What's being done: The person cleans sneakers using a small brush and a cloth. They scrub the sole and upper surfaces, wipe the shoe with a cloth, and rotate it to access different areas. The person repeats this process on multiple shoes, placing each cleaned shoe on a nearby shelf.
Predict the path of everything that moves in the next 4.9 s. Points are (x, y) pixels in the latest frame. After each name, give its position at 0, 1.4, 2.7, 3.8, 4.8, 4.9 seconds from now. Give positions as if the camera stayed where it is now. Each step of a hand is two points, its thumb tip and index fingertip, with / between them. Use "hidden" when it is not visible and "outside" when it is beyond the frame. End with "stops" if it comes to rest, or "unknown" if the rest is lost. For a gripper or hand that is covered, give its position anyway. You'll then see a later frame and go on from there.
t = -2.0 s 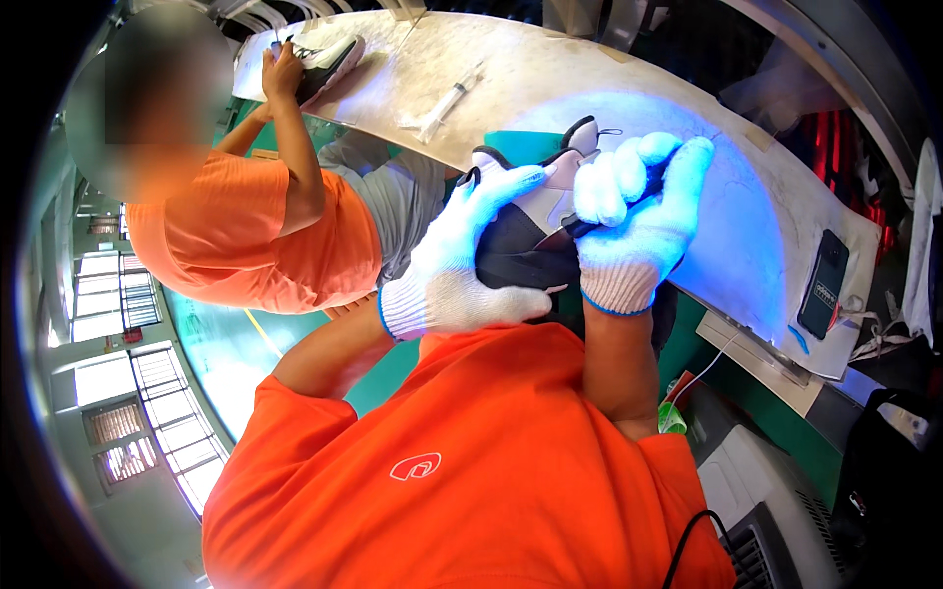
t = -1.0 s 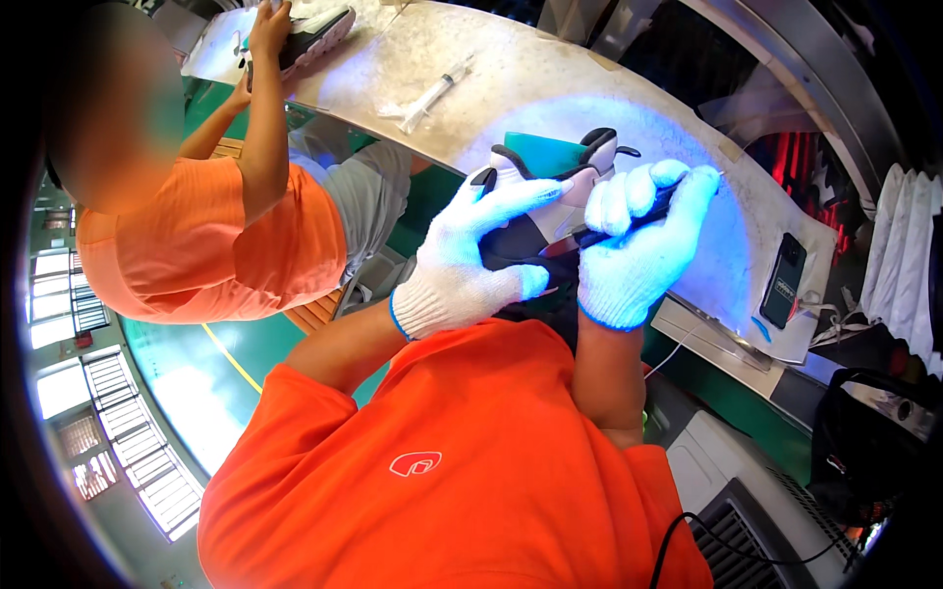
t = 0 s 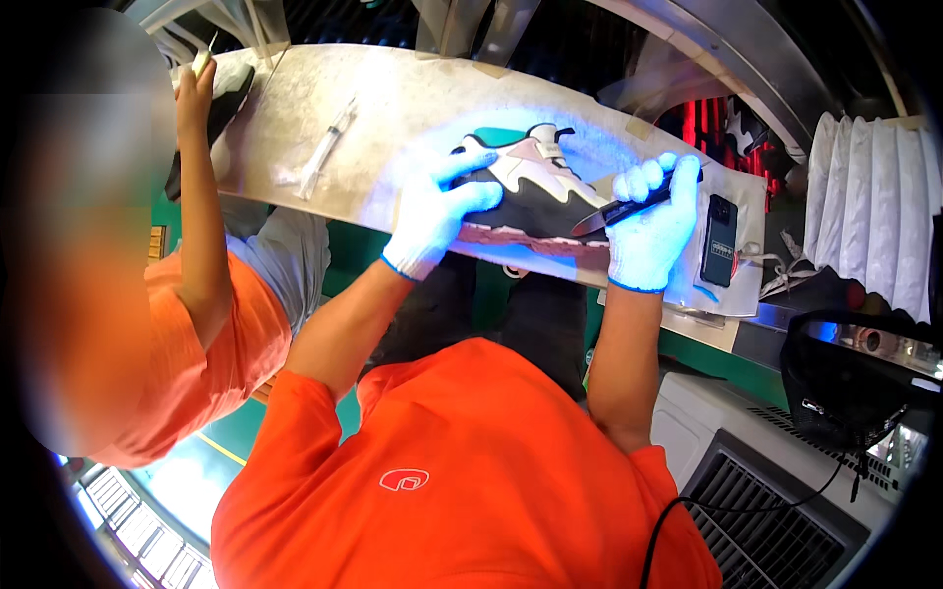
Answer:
pink, white and black sneaker on a teal last: (528, 194) (520, 192) (546, 211) (566, 222) (551, 244) (552, 245)
black-handled scraping knife: (631, 203) (580, 164) (641, 178) (651, 216) (612, 219) (615, 216)
left hand: (493, 193)/(489, 156) (496, 213)/(498, 193) (458, 250)/(485, 165) (544, 265)/(602, 165) (543, 292)/(571, 202) (546, 291)/(572, 201)
right hand: (696, 161)/(668, 168) (608, 96)/(591, 119) (608, 180)/(608, 182) (683, 163)/(664, 178) (657, 169)/(636, 181) (661, 165)/(637, 181)

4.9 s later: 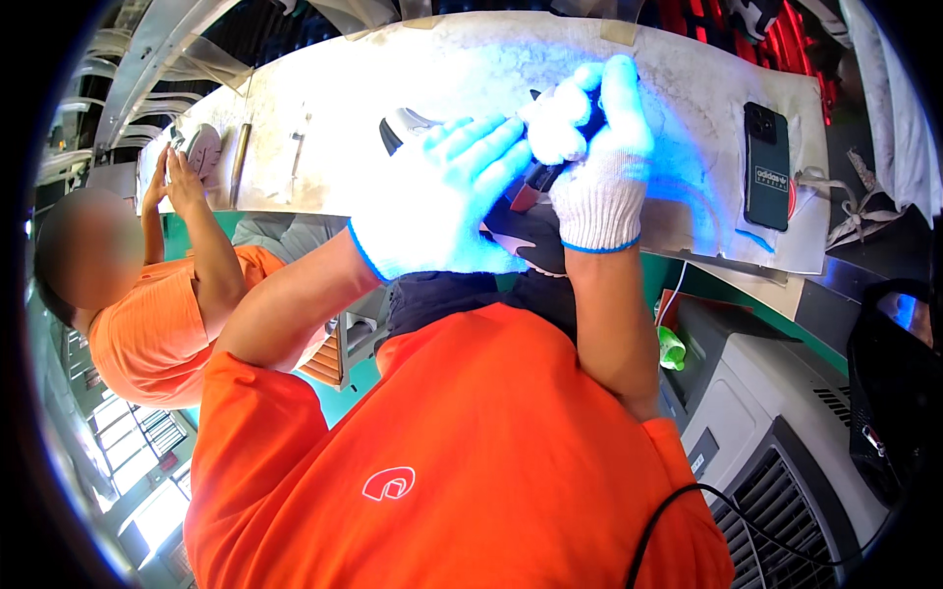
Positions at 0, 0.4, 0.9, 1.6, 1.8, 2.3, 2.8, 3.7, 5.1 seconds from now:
pink, white and black sneaker on a teal last: (508, 199) (526, 183) (526, 174) (526, 169) (528, 166) (517, 165) (495, 186) (481, 171) (510, 186)
black-handled scraping knife: (572, 147) (611, 183) (609, 166) (619, 160) (618, 156) (605, 105) (632, 247) (592, 185) (592, 233)
left hand: (515, 255)/(523, 139) (517, 257)/(525, 151) (518, 257)/(527, 172) (515, 252)/(528, 169) (518, 255)/(532, 169) (526, 248)/(524, 162) (529, 262)/(492, 200) (370, 251)/(325, 200) (511, 243)/(461, 147)
right hand: (624, 63)/(591, 93) (683, 114)/(640, 145) (705, 129)/(672, 145) (647, 95)/(625, 126) (646, 88)/(623, 118) (617, 40)/(603, 63) (577, 260)/(604, 180) (523, 217)/(580, 165) (619, 151)/(599, 158)

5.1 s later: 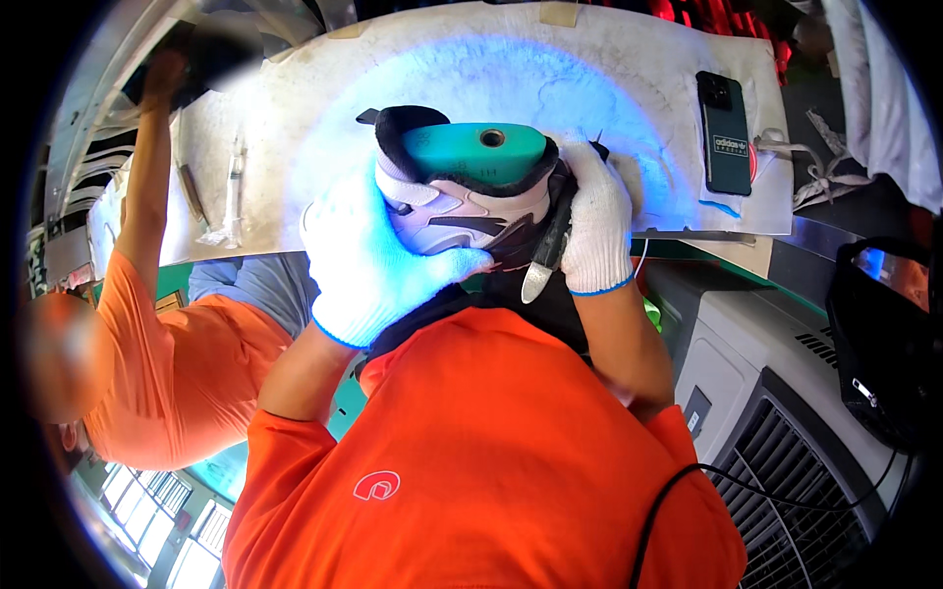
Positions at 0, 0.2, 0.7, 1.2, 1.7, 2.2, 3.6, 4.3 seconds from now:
pink, white and black sneaker on a teal last: (464, 191) (459, 212) (440, 262) (435, 250) (456, 112) (457, 99) (446, 194) (501, 182)
black-handled scraping knife: (557, 228) (562, 214) (557, 189) (499, 149) (587, 121) (572, 175) (629, 180) (629, 180)
left hand: (474, 252)/(408, 161) (477, 264)/(420, 194) (450, 290)/(412, 237) (458, 282)/(427, 238) (466, 166)/(412, 72) (423, 156)/(398, 61) (350, 220)/(304, 119) (413, 134)/(366, 47)
right hand: (572, 136)/(553, 146) (559, 138)/(533, 157) (519, 135)/(498, 158) (463, 164)/(483, 172) (571, 114)/(597, 111) (542, 166)/(558, 156) (509, 257)/(514, 161) (506, 242)/(524, 162)

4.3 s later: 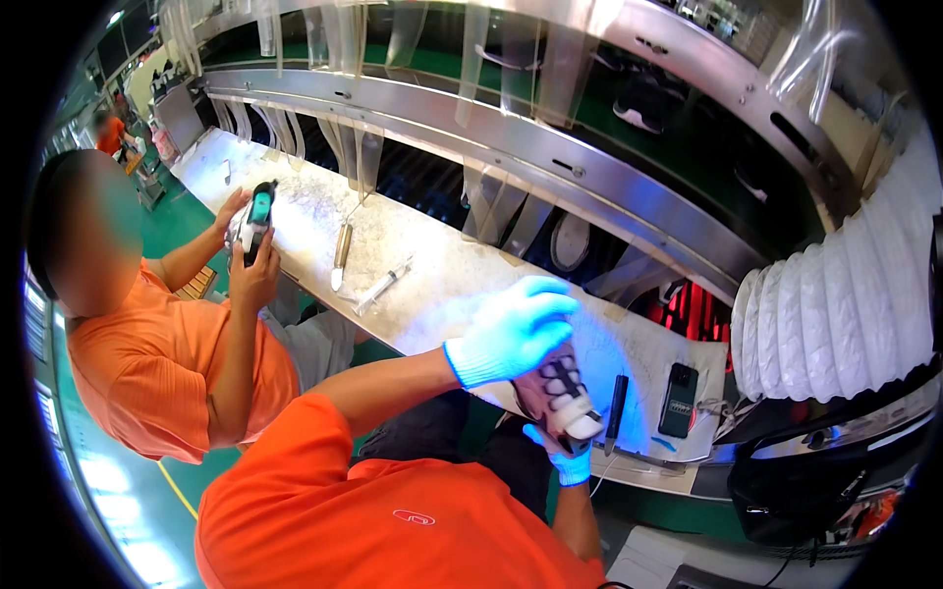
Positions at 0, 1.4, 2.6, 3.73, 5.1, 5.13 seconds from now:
pink and white sneaker upper on a teal last: (570, 240) (537, 242) (465, 367) (535, 348) (536, 409) (536, 408)
black and pink shoe sole: hidden hidden (623, 134) (554, 415) (531, 463) (530, 464)
left hand: (561, 340)/(566, 298) (568, 273)/(555, 245) (449, 408)/(467, 406) (516, 399)/(537, 356) (523, 479)/(503, 459) (523, 479)/(503, 459)
right hand: (525, 430)/(556, 390) (621, 126)/(635, 123) (602, 194)/(608, 174) (547, 458)/(561, 446) (526, 477)/(547, 465) (527, 477)/(548, 465)

